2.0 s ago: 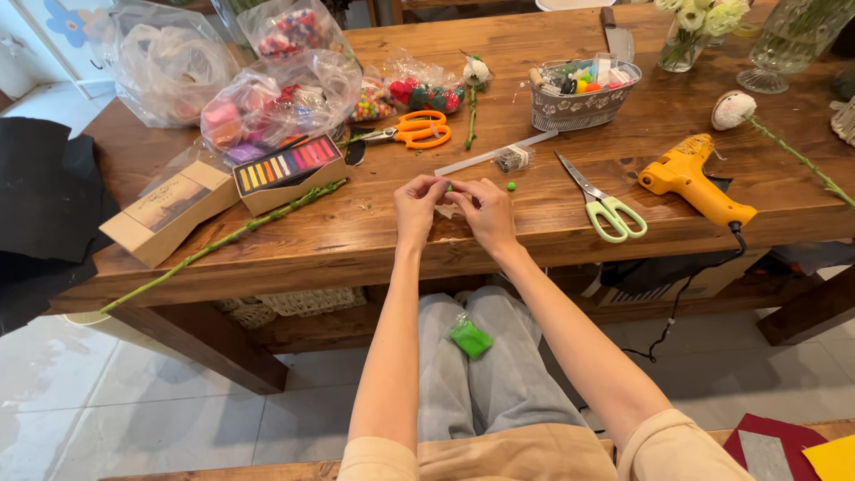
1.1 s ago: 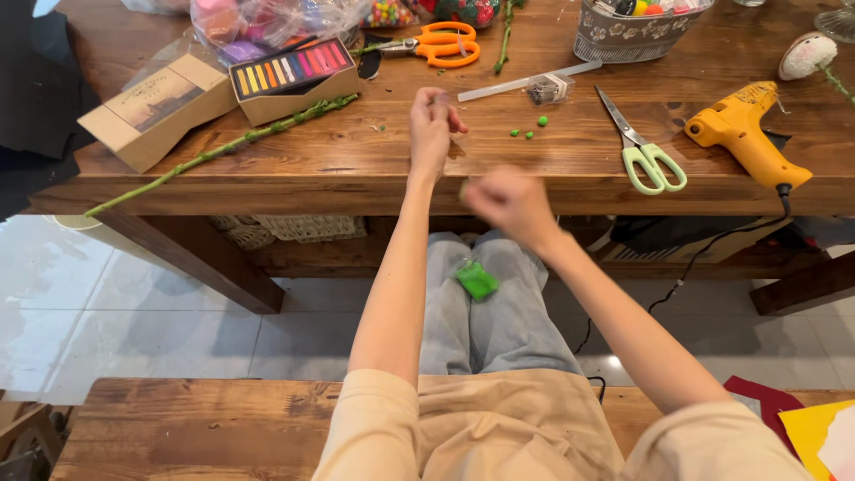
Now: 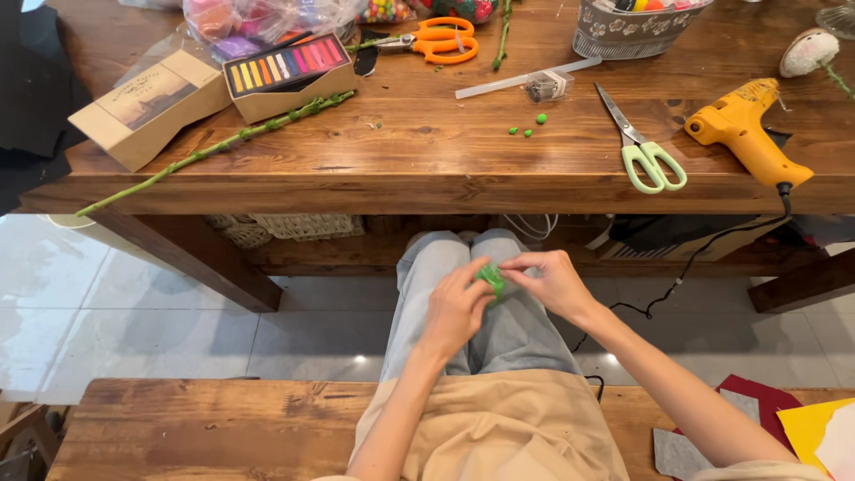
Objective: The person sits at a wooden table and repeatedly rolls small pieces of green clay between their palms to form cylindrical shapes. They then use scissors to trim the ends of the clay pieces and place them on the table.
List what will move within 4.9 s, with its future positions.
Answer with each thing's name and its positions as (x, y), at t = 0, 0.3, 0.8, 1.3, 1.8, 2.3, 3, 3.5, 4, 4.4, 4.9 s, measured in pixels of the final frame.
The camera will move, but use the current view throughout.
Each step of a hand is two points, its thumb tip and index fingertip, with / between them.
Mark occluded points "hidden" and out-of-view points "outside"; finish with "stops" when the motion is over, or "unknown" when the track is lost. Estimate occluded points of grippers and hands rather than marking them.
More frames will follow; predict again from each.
green clay in plastic wrapper: (490, 279) (493, 289) (495, 306) (479, 304) (490, 304) stops
tapered green clay piece: hidden hidden hidden (461, 242) hidden hidden hidden (586, 244) hidden hidden hidden
left hand: (493, 293)/(488, 294) (496, 299)/(490, 303) (485, 305)/(482, 315) (453, 237)/(467, 229) (484, 197)/(492, 198) (589, 246)/(585, 204) (591, 261)/(587, 214) (600, 281)/(591, 237) (607, 279)/(598, 230) (603, 277)/(594, 229) (616, 308)/(603, 251)
right hand: (503, 275)/(497, 268) (502, 284)/(498, 275) (499, 296)/(492, 296) (486, 306)/(490, 304) (503, 240)/(499, 234) (593, 177)/(514, 158) (635, 195)/(562, 167) (672, 209)/(593, 170) (636, 215)/(560, 177) (645, 220)/(564, 183) (677, 220)/(596, 183)

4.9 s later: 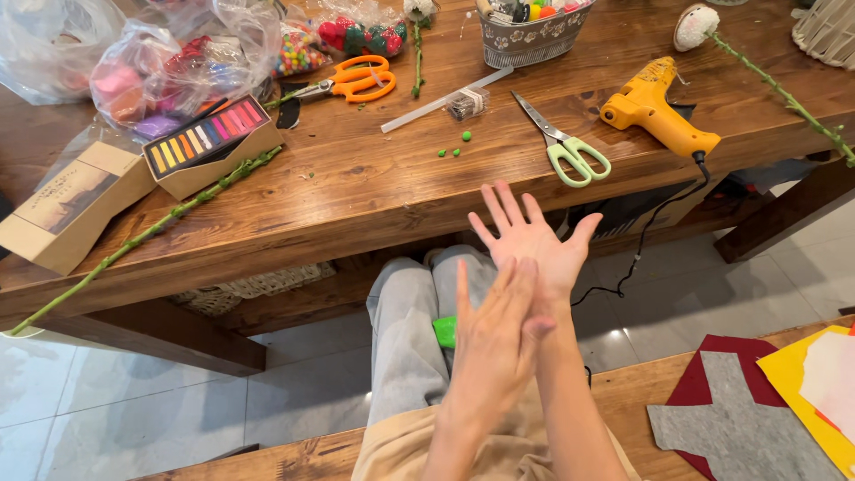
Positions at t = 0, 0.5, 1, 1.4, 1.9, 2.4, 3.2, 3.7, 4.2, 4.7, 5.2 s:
tapered green clay piece: hidden (528, 267) (541, 273) (548, 276) (545, 267) (533, 265) (480, 226) (472, 232) (467, 220) (461, 229) (468, 225)
left hand: (553, 321)/(536, 263) (539, 298)/(519, 234) (542, 324)/(528, 251) (563, 333)/(536, 257) (560, 299)/(538, 234) (530, 268)/(540, 239) (473, 239)/(470, 209) (470, 238)/(468, 223) (464, 219)/(465, 208) (463, 223)/(463, 220) (471, 229)/(469, 219)
right hand: (604, 214)/(529, 191) (606, 223)/(536, 185) (624, 221)/(553, 178) (629, 219)/(558, 176) (619, 220)/(544, 180) (608, 210)/(528, 175) (491, 217)/(473, 228) (483, 221)/(468, 234) (498, 214)/(469, 221) (468, 234)/(460, 222) (472, 229)/(465, 224)

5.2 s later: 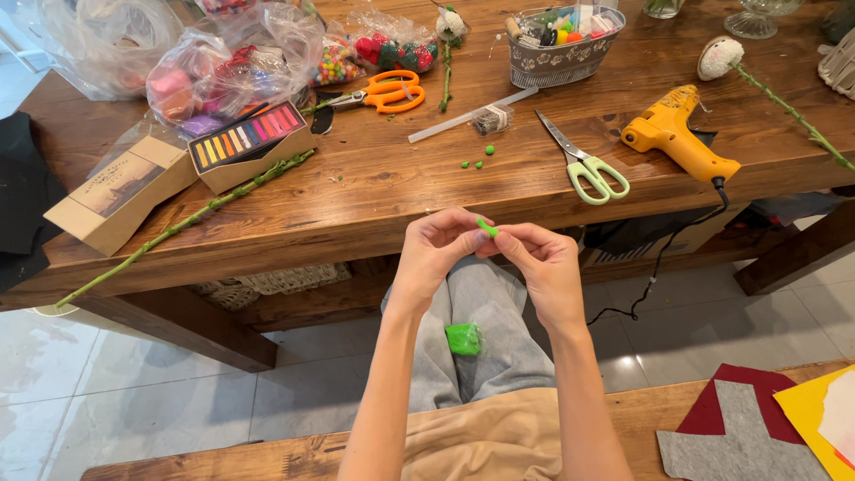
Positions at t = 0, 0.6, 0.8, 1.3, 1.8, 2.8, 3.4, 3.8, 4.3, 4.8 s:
scissors with pale green handles: (581, 160) (581, 160) (581, 160) (581, 160) (581, 160) (580, 161) (591, 243) (538, 313) stops
tapered green clay piece: (488, 228) (486, 227) (486, 225) (487, 233) (484, 230) (448, 226) (420, 221) (435, 224) (438, 217) (440, 218)
left hand: (491, 232)/(490, 223) (490, 228)/(489, 224) (488, 226)/(486, 217) (487, 226)/(489, 222) (486, 229)/(487, 220) (438, 222)/(445, 221) (408, 217)/(413, 219) (422, 216)/(433, 220) (425, 210)/(435, 210) (426, 212)/(436, 210)
right hand: (491, 233)/(485, 228) (485, 237)/(487, 219) (487, 236)/(486, 224) (485, 240)/(483, 234) (485, 243)/(482, 234) (587, 184)/(598, 159) (600, 281)/(566, 244) (533, 361)/(521, 300) (532, 352)/(521, 297) (530, 351)/(520, 297)

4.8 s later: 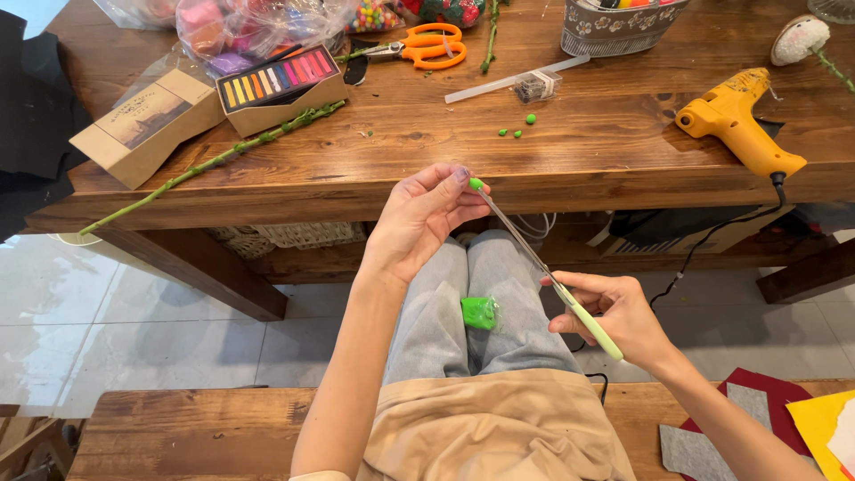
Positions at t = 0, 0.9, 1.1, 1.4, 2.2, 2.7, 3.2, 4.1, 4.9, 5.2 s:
scissors with pale green handles: (561, 290) (576, 295) (576, 295) (576, 295) (572, 294) (624, 226) (649, 139) stops
tapered green clay piece: (476, 184) (471, 198) (472, 201) (473, 201) (472, 193) (437, 171) (477, 177) (509, 183) stops
left hand: (463, 176)/(472, 176) (463, 180)/(472, 187) (466, 186)/(475, 191) (466, 186)/(475, 190) (463, 181)/(472, 182) (426, 168)/(426, 170) (461, 172)/(472, 166) (493, 178)/(504, 173) stops
right hand: (550, 333)/(546, 276) (574, 342)/(559, 291) (575, 341)/(560, 291) (574, 340)/(559, 290) (567, 336)/(553, 289) (600, 246)/(609, 208) (601, 154)/(594, 143) (518, 184)/(521, 185) (537, 184)/(536, 172) (527, 182)/(526, 176)

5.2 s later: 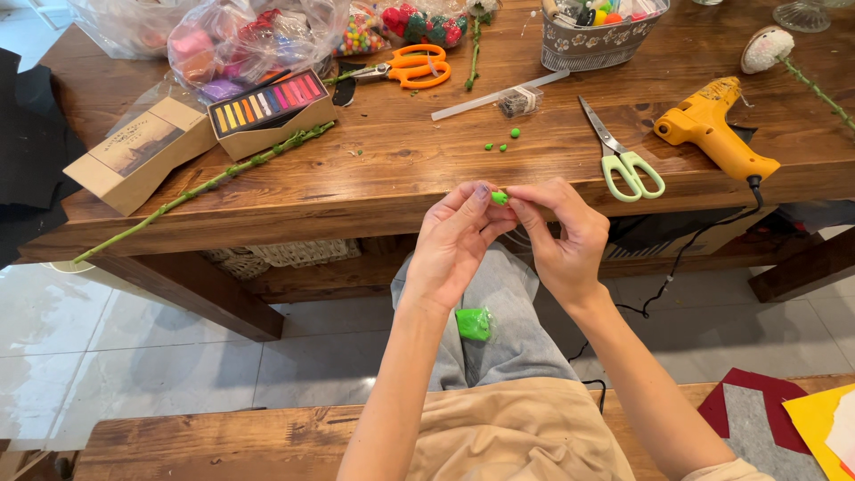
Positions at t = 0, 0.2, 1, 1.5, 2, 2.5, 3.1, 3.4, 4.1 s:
tapered green clay piece: (498, 198) (498, 200) (502, 203) (502, 201) (500, 199) (504, 208) (504, 214) (508, 214) (512, 214)
left hand: (483, 194)/(495, 189) (483, 194)/(495, 190) (491, 194)/(498, 189) (490, 194)/(498, 189) (489, 192)/(496, 187) (500, 203)/(501, 196) (500, 202)/(499, 200) (506, 206)/(512, 205) (524, 221)/(525, 210)
right hand: (512, 196)/(511, 190) (514, 196)/(510, 196) (513, 205)/(504, 202) (521, 210)/(513, 198) (521, 214)/(513, 201) (510, 211)/(506, 204) (506, 223)/(501, 201) (513, 223)/(505, 216) (521, 221)/(508, 226)

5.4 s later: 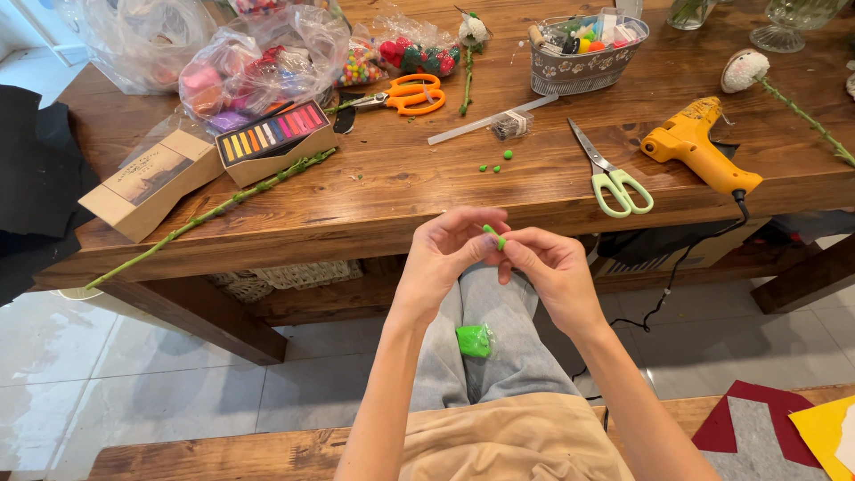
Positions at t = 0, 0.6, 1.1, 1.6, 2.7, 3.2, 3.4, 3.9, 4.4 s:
tapered green clay piece: (494, 237) (494, 237) (502, 238) (503, 232) (466, 184) stops
green clay ball: (508, 155) (508, 155) (508, 155) (508, 155) (508, 155) (508, 155) (512, 154) (509, 247) hidden
left hand: (507, 237)/(509, 218) (493, 226)/(494, 223) (497, 231)/(497, 222) (497, 230)/(492, 209) (467, 175)/(457, 182) (414, 160)/(418, 157) (429, 188)/(436, 184) (524, 246)/(518, 239) (556, 304)/(555, 260)
right hand: (508, 242)/(493, 240) (517, 233)/(489, 242) (511, 237)/(498, 239) (514, 232)/(498, 230) (469, 353)/(467, 329) (514, 161)/(507, 144) (509, 156)/(511, 150) (531, 224)/(498, 245) (610, 230)/(534, 198)

